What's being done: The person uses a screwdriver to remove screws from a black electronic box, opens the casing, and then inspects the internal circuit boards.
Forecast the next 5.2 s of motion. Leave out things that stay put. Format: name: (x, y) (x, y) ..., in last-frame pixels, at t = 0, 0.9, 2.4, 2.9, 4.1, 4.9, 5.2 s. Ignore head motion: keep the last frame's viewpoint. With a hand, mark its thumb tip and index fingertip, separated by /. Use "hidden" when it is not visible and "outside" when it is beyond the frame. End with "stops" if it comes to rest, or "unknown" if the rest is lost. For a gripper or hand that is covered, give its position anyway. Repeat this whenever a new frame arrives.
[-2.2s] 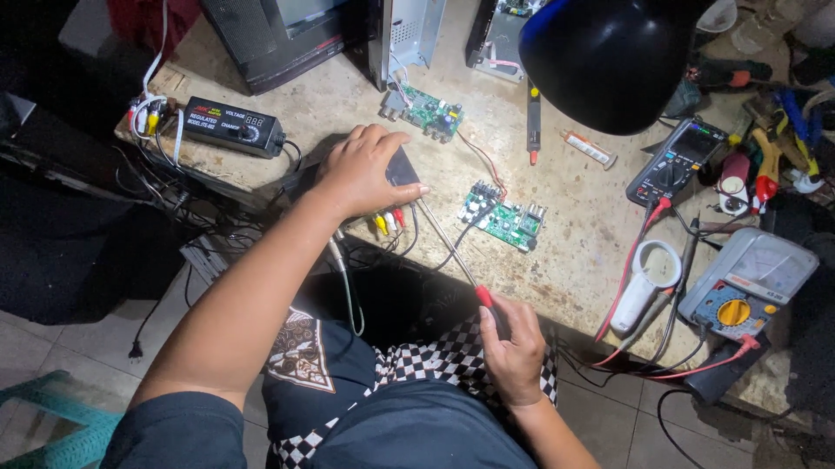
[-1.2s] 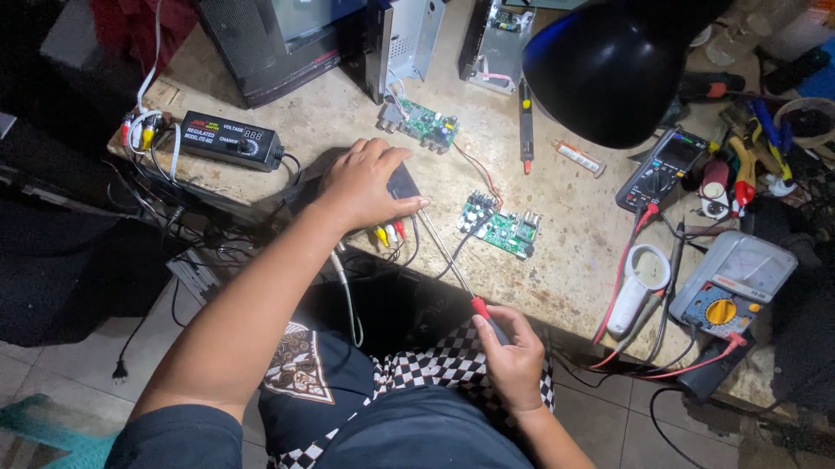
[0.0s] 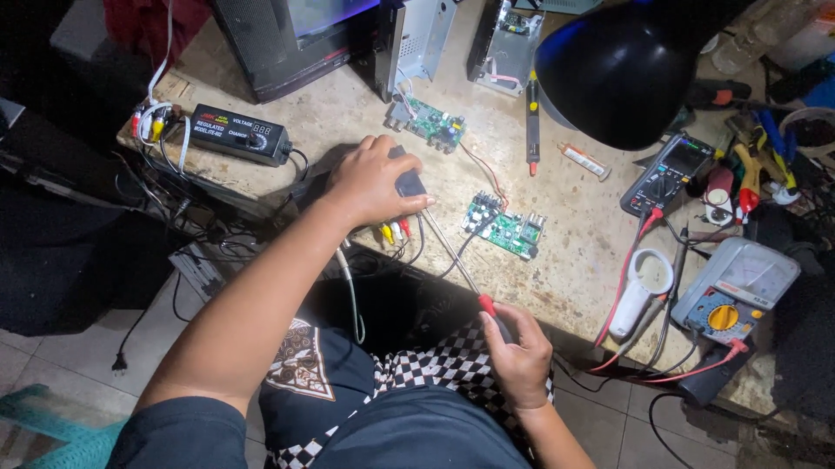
red and black handled screwdriver: (472, 283) (463, 288) stops
right hand: (483, 319)/(490, 305) (481, 311)/(460, 322) (469, 318)/(468, 318) (467, 319)/(468, 326) (470, 308)/(450, 304) (462, 316)/(463, 300) (472, 307)/(458, 303)

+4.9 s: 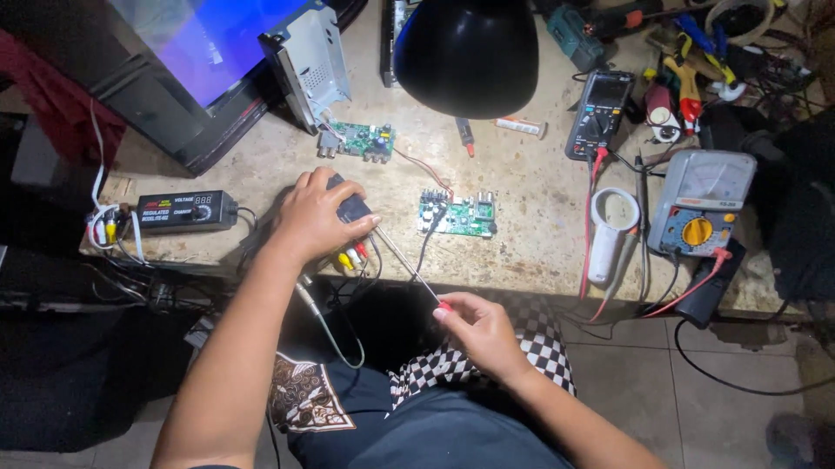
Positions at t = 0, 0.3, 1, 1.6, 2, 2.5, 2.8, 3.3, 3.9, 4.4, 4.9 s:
red and black handled screwdriver: (429, 290) (430, 288) (514, 296) (551, 264) (551, 258) (523, 287) (483, 311) (422, 344) (410, 331) (393, 330) (391, 326)
green circuit board with black lead: (458, 214) (458, 214) (458, 214) (441, 208) (429, 201) stops
left hand: (374, 220)/(361, 199) (376, 223)/(363, 197) (358, 179)/(331, 153) (463, 235)/(464, 188) (461, 213)/(459, 190) (450, 213)/(458, 214) (404, 250)/(407, 242) (331, 300)/(342, 287) (316, 284)/(233, 252) (316, 284)/(258, 244) (313, 285)/(261, 244)
right hand: (436, 313)/(435, 297) (443, 301)/(432, 301) (516, 316)/(510, 300) (565, 294)/(563, 274) (562, 285)/(561, 265) (544, 324)/(545, 298) (510, 344)/(509, 320) (449, 371)/(444, 347) (441, 364)/(437, 339) (417, 355)/(411, 332) (414, 349)/(408, 329)

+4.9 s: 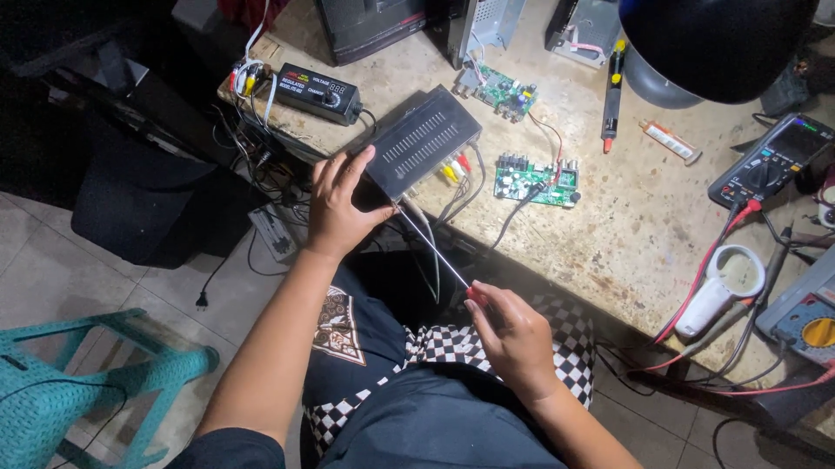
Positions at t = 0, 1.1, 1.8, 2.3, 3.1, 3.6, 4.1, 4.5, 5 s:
red and black handled screwdriver: (457, 276) (456, 276) (453, 277) (452, 276) (445, 276) (446, 265) (449, 266) (447, 267) (494, 281)
left hand: (394, 210)/(370, 149) (393, 209)/(369, 149) (393, 206)/(370, 148) (390, 211)/(368, 148) (393, 209)/(370, 150) (369, 172)/(352, 147) (368, 169)/(351, 146) (372, 170)/(353, 146) (366, 178)/(342, 175)
right hand: (469, 308)/(471, 286) (466, 306)/(470, 284) (456, 307)/(475, 291) (461, 296)/(469, 296) (460, 292)/(455, 293) (463, 292)/(461, 279) (461, 296)/(468, 283) (462, 291)/(456, 286) (507, 309)/(500, 292)

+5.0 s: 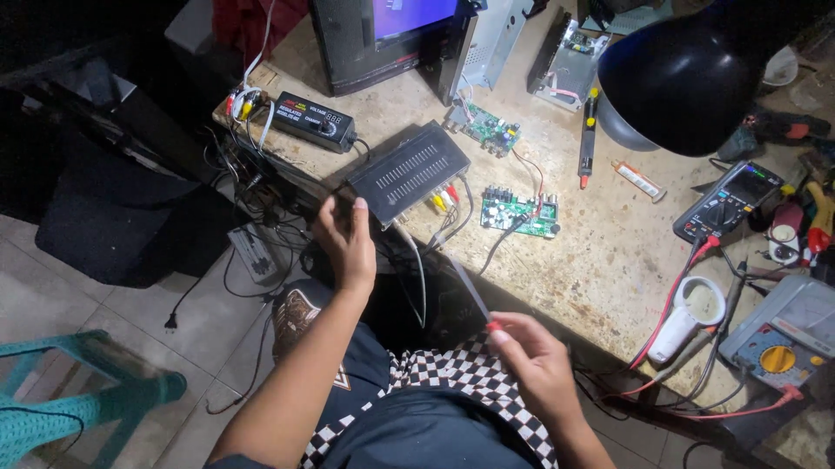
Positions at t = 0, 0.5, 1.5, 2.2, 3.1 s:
red and black handled screwdriver: (483, 309) (622, 241) (627, 248) stops
black vented electronic box: (407, 175) (410, 181) (522, 300) (451, 273) (408, 212)
bunch of cables with red, white and yellow plugs: (450, 212) (450, 212) (415, 316) (389, 170) (413, 141)
left hand: (359, 205)/(335, 200) (381, 216)/(363, 209) (291, 285)/(321, 291) (326, 93)/(329, 86) (430, 77)/(424, 85)
right hand: (494, 335)/(488, 319) (617, 282)/(612, 264) (543, 261)/(537, 230) (491, 267)/(486, 248) (445, 238)/(431, 243)

